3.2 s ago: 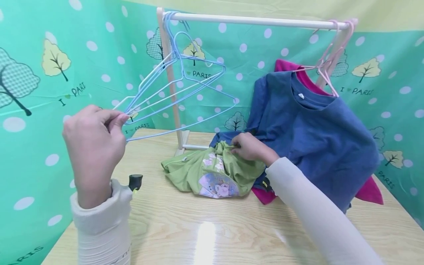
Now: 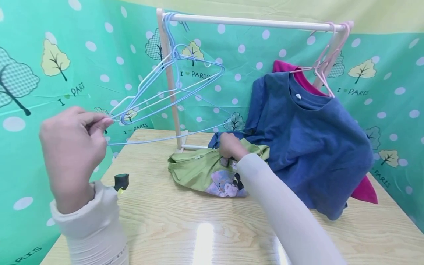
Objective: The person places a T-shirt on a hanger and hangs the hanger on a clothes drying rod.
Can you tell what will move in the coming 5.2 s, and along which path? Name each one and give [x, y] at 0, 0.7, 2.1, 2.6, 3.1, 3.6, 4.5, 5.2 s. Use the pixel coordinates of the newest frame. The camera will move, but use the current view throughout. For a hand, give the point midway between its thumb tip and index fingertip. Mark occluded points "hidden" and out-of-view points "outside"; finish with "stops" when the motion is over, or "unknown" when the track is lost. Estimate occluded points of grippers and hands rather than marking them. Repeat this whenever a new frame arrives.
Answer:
green printed T-shirt: [208, 171] [213, 167] [216, 164] [217, 157] [222, 162] [222, 155] stops
light blue wire hanger: [174, 113] [175, 124] [181, 124] [190, 119] [186, 116] [192, 114] [206, 121] [218, 121]
left hand: [102, 116] [105, 122] [111, 123] [120, 115] [106, 112] [117, 112] [140, 132] [156, 127]
right hand: [222, 150] [229, 139] [230, 128] [222, 114] [234, 123] [231, 112] [218, 102] [229, 102]

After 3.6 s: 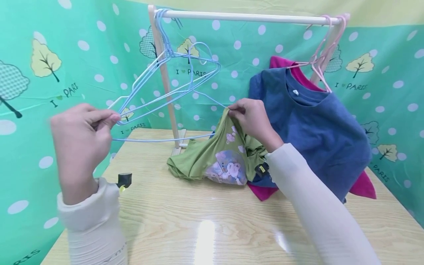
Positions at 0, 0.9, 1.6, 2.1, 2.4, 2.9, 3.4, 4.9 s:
green printed T-shirt: [219, 153] [215, 150] [216, 151] [220, 154] [221, 156] [225, 155] [229, 154] [213, 145]
light blue wire hanger: [187, 113] [202, 120] [214, 120] [229, 121] [234, 123] [239, 123] stops
left hand: [110, 112] [134, 133] [150, 127] [151, 109] [161, 109] [201, 136] [208, 153] [183, 120]
right hand: [227, 110] [213, 100] [224, 100] [240, 107] [246, 111] [251, 113] [255, 112] [254, 115]

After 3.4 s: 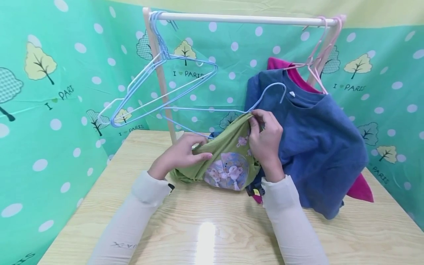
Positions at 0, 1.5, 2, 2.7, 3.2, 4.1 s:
green printed T-shirt: [225, 156] [209, 147] [209, 157] [208, 147] [198, 146] [202, 155]
light blue wire hanger: [239, 124] [238, 126] [232, 131] [238, 123] [234, 124] [232, 124]
left hand: [205, 155] [178, 122] [192, 128] [162, 120] [145, 100] [166, 113]
right hand: [251, 113] [250, 117] [241, 120] [252, 115] [247, 117] [244, 117]

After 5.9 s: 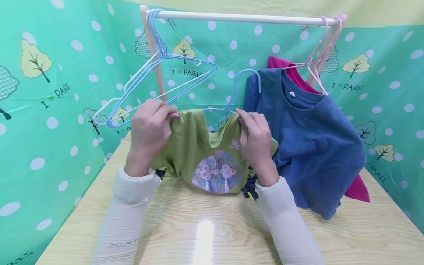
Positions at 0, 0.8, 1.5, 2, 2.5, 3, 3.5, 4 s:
green printed T-shirt: [207, 153] [204, 143] [207, 143] [207, 144] [207, 150] [205, 154] [201, 154] [198, 152]
light blue wire hanger: [222, 121] [205, 104] [203, 101] [205, 102] [214, 110] [224, 118] [228, 119] [232, 119]
left hand: [173, 109] [148, 100] [146, 100] [150, 101] [162, 107] [172, 116] [158, 120] [147, 122]
right hand: [237, 113] [257, 108] [265, 108] [263, 109] [253, 109] [244, 114] [248, 114] [252, 112]

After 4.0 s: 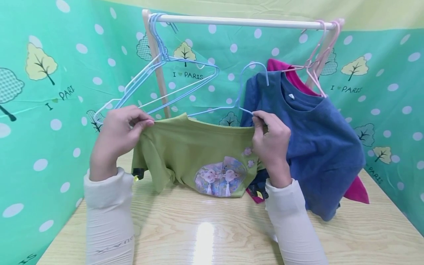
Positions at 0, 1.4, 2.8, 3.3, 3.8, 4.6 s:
green printed T-shirt: [199, 153] [210, 159] [209, 157] [207, 149] [213, 138] hidden
light blue wire hanger: [232, 121] [224, 122] [222, 117] [221, 105] [236, 83] hidden
left hand: [149, 124] [177, 121] [175, 121] [178, 124] [176, 120] unknown
right hand: [252, 114] [243, 115] [204, 104] [201, 94] [219, 70] unknown

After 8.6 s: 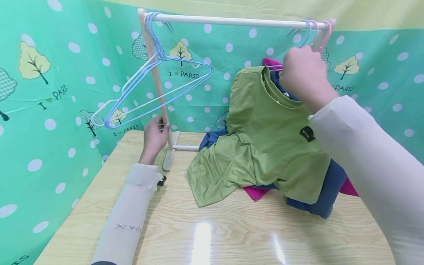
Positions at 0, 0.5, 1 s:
right hand: [290, 75] [261, 96] unknown

